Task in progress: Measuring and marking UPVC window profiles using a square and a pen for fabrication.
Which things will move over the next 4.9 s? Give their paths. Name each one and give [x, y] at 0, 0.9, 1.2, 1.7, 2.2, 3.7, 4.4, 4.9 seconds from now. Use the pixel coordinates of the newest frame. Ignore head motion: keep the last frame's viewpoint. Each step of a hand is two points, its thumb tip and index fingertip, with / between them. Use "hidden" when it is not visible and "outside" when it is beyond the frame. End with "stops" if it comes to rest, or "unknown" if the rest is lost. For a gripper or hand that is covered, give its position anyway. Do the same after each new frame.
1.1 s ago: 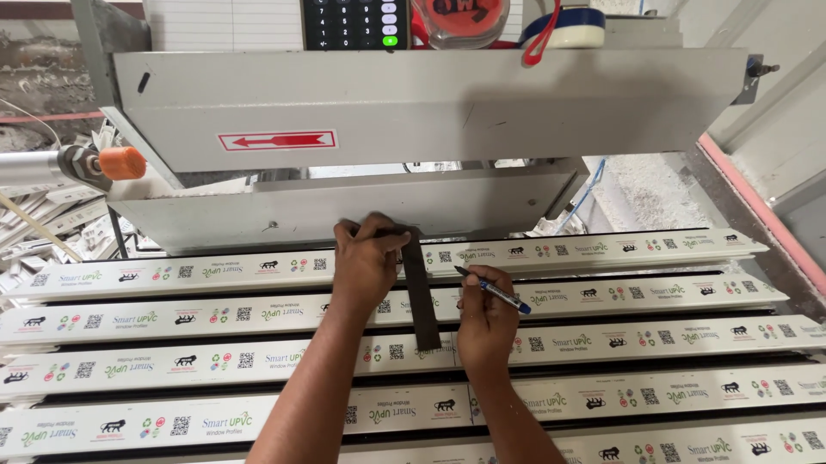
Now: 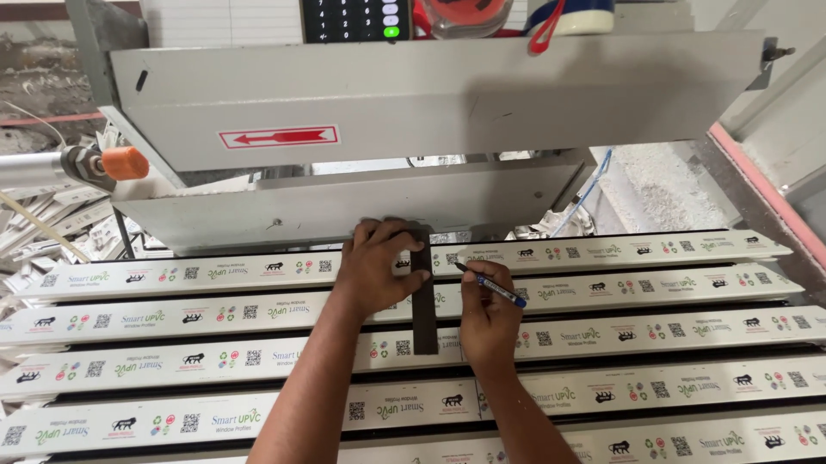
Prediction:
blue marker pen: [492, 285] [480, 284] [497, 250] [487, 246] [482, 245] [459, 225] [465, 232] [480, 232]
left hand: [422, 280]/[415, 250] [428, 283]/[418, 251] [424, 281]/[417, 251] [423, 280]/[420, 245] [420, 279]/[419, 244] [420, 280]/[419, 245] [420, 276]/[419, 242] [403, 255]/[416, 235]
right hand: [467, 274]/[467, 268] [459, 278]/[464, 274] [474, 246]/[474, 246] [468, 255]/[464, 255] [462, 254]/[459, 255] [442, 235]/[442, 229] [447, 242]/[446, 244] [459, 239]/[457, 238]

